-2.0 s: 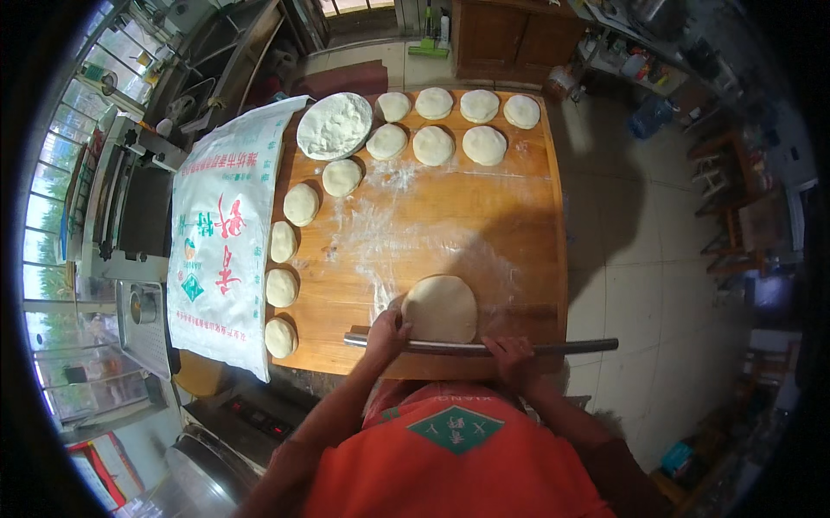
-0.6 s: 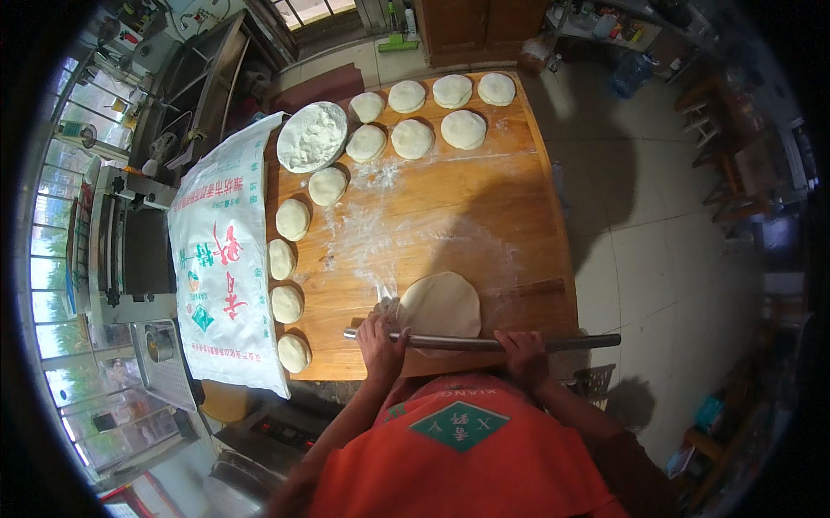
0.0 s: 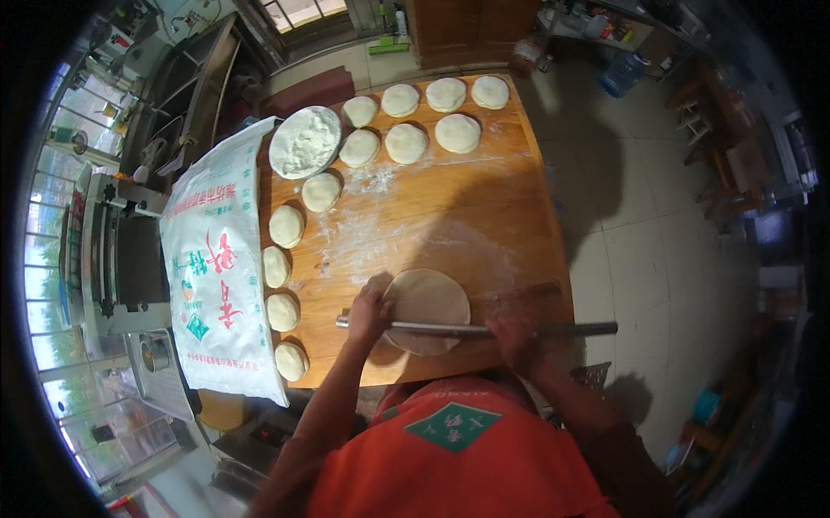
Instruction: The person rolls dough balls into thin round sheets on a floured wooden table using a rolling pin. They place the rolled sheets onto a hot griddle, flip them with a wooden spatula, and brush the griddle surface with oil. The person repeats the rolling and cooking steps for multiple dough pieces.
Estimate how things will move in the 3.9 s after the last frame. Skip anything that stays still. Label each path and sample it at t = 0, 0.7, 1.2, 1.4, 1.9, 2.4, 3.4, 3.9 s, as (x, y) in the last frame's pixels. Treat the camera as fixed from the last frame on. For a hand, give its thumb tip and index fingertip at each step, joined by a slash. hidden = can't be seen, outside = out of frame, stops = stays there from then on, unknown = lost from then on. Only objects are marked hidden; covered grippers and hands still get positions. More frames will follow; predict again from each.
long metal rolling pin: (477, 330) (440, 238) (440, 233) (438, 227) (431, 287) (437, 315) (445, 295) (450, 206)
round raw dough sheet: (425, 311) (409, 297) (409, 297) (405, 292) (403, 287) (408, 297) (400, 295) (401, 238)
left hand: (392, 303)/(383, 291) (327, 145)/(317, 131) (369, 273)/(361, 253) (432, 286)/(402, 265) (390, 313)/(403, 319) (409, 332)/(406, 309) (414, 334)/(392, 298) (415, 325)/(409, 286)
right hand: (492, 341)/(490, 324) (468, 254)/(482, 230) (468, 249)/(480, 224) (468, 245)/(469, 221) (464, 301)/(451, 287) (403, 340)/(411, 307) (414, 327)/(411, 299) (416, 218)/(433, 196)

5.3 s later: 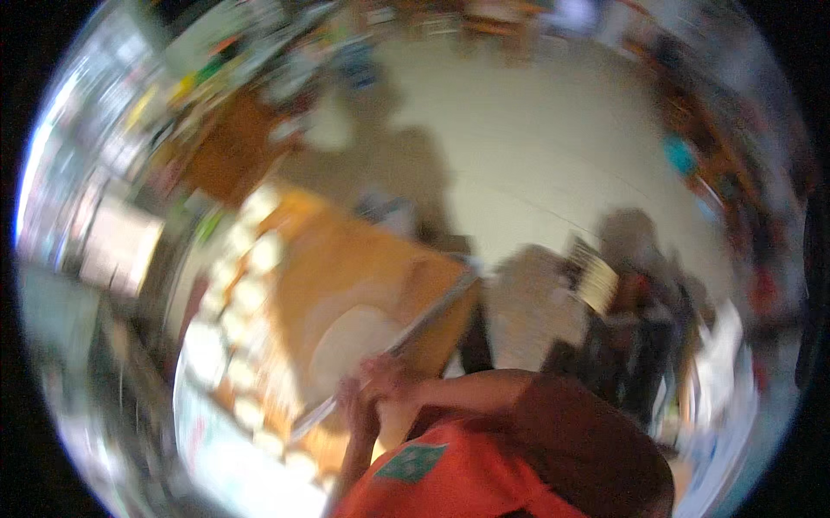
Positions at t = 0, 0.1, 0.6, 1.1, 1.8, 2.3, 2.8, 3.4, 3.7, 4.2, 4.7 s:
long metal rolling pin: (386, 355) (376, 340) (378, 353) (330, 320) (398, 276) (359, 319) (387, 350) (403, 357) (385, 341) (315, 305) (440, 283)
round raw dough sheet: (355, 352) (351, 336) (353, 347) (329, 324) (352, 340) (326, 329) (345, 346) (366, 342) (363, 335) (307, 319) (365, 344)
left hand: (373, 391)/(358, 379) (350, 351)/(331, 337) (365, 363)/(334, 351) (306, 335)/(286, 329) (428, 389)/(426, 377) (325, 359)/(321, 351) (367, 395)/(348, 374) (393, 370)/(370, 349) (382, 379)/(351, 360) (301, 366)/(287, 359) (425, 386)/(407, 374)
right hand: (360, 389)/(357, 367) (352, 351)/(347, 324) (367, 359)/(349, 339) (322, 309)/(314, 284) (402, 275)/(402, 273) (335, 327)/(340, 323) (359, 392)/(354, 370) (393, 370)/(377, 347) (399, 350)/(384, 327) (301, 282)/(309, 252) (415, 271)/(416, 251)

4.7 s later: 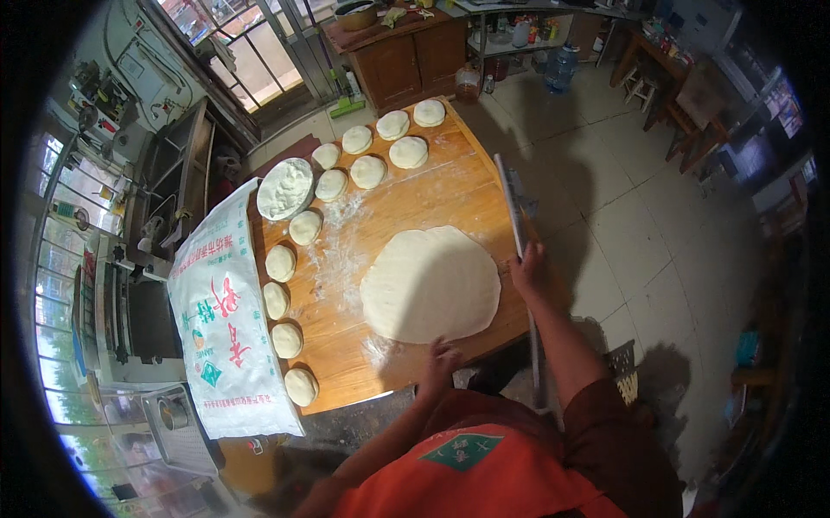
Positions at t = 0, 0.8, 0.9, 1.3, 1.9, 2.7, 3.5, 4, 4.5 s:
long metal rolling pin: (527, 278) (456, 298) (462, 327) (470, 326) (459, 294) (482, 256) (450, 266) (444, 220) (460, 379)
round raw dough sheet: (429, 285) (433, 277) (435, 290) (436, 290) (438, 279) (426, 294) (434, 285) (432, 267) (429, 281)
left hand: (453, 355)/(443, 336) (426, 322)/(419, 290) (432, 359)/(423, 324) (439, 349)/(438, 318) (421, 327)/(408, 295) (496, 384)/(499, 351) (388, 265)/(374, 243) (387, 223)/(372, 210) (384, 356)/(376, 329)
right hand: (514, 254)/(526, 239) (427, 314)/(430, 286) (440, 351)/(442, 320) (453, 344)/(449, 316) (461, 310)/(462, 280) (466, 240)/(485, 220) (471, 257)/(473, 231) (458, 206)/(469, 181) (534, 394)/(543, 366)

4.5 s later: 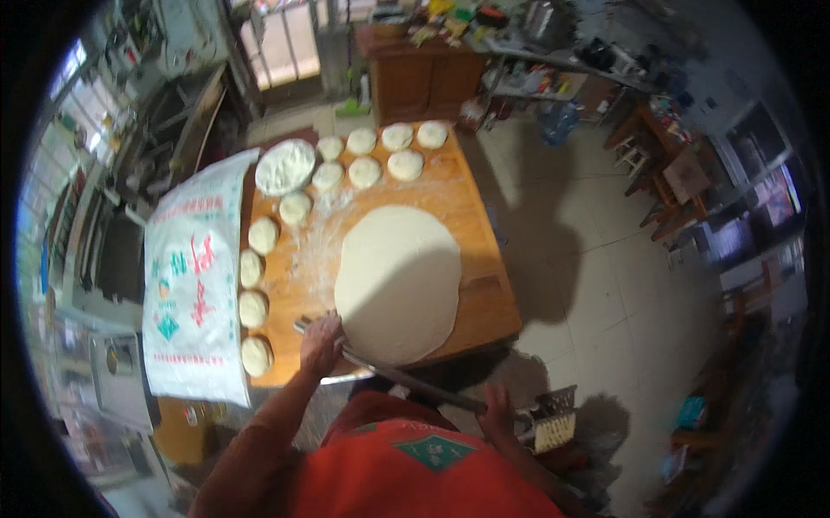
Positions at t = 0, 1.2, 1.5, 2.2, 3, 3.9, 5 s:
long metal rolling pin: (409, 381) (354, 347) (408, 246) (418, 369) (429, 228) (413, 292) (414, 232)
round raw dough sheet: (397, 284) (321, 352) (385, 256) (406, 294) (405, 273) (414, 279) (389, 242)
left hand: (341, 344)/(339, 318) (278, 285)/(285, 276) (306, 223)/(307, 214) (332, 363)/(334, 347) (382, 221)/(372, 203) (368, 246)/(382, 267) (307, 212)/(309, 206)
right hand: (475, 409)/(487, 384) (413, 408)/(413, 387) (474, 266)/(478, 257) (469, 382)/(479, 361) (443, 218)/(457, 202) (403, 375)/(421, 356) (477, 256)/(481, 244)

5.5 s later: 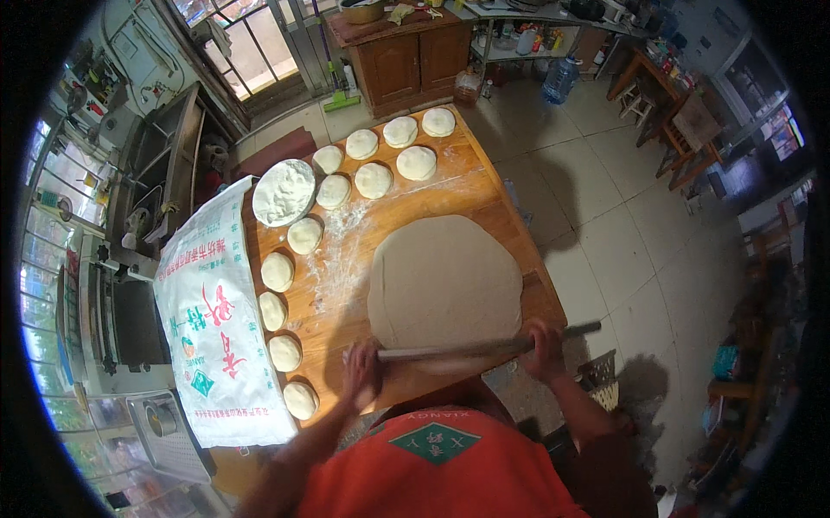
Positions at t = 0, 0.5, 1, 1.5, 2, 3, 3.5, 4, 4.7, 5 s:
long metal rolling pin: (473, 348) (463, 291) (454, 224) (466, 411) (455, 286) (430, 243) (469, 371) (449, 271) (490, 363) (458, 272)
round raw dough sheet: (445, 294) (442, 295) (442, 279) (444, 289) (465, 289) (412, 251) (437, 299) (435, 300) (416, 296) (416, 296)
left hand: (379, 367)/(376, 350) (392, 278)/(381, 253) (399, 214)/(390, 201) (379, 367)/(378, 341) (447, 268)/(459, 269) (304, 242)/(302, 238) (390, 399)/(379, 379) (386, 268)/(370, 251) (398, 372)/(379, 353) (357, 444)/(339, 441)
right hand: (523, 353)/(532, 330) (474, 277)/(488, 251) (453, 206)/(469, 188) (514, 440)/(529, 413) (456, 377)/(472, 355) (519, 257)/(524, 249) (538, 365)/(542, 345) (454, 257)/(457, 232) (561, 356)/(564, 327) (532, 348)/(527, 333)

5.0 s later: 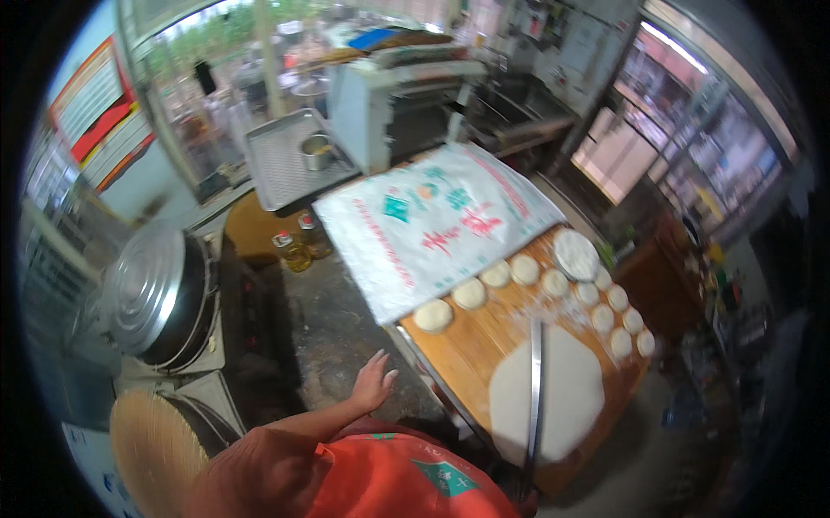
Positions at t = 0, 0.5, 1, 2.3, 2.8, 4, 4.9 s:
long metal rolling pin: (536, 408) (567, 367) stops
long wooden spatula: (389, 54) (389, 54) (375, 79) (299, 273) (276, 254) (212, 284) (163, 265)
round metal griddle lid: (148, 289) (148, 289) (148, 289) (148, 289) (114, 275) (75, 264) (155, 303)
left hand: (394, 374)/(385, 356) (246, 371)/(251, 374) (225, 341)/(226, 342) (241, 300)/(224, 287) (133, 230)/(133, 231) (54, 187)/(47, 204) (230, 288)/(227, 284)
right hand: (507, 487)/(517, 478) (451, 312)/(456, 308) (328, 62)/(318, 76) (338, 277)/(350, 285) (299, 204)/(319, 210) (252, 247)/(248, 242) (194, 279)/(205, 278)

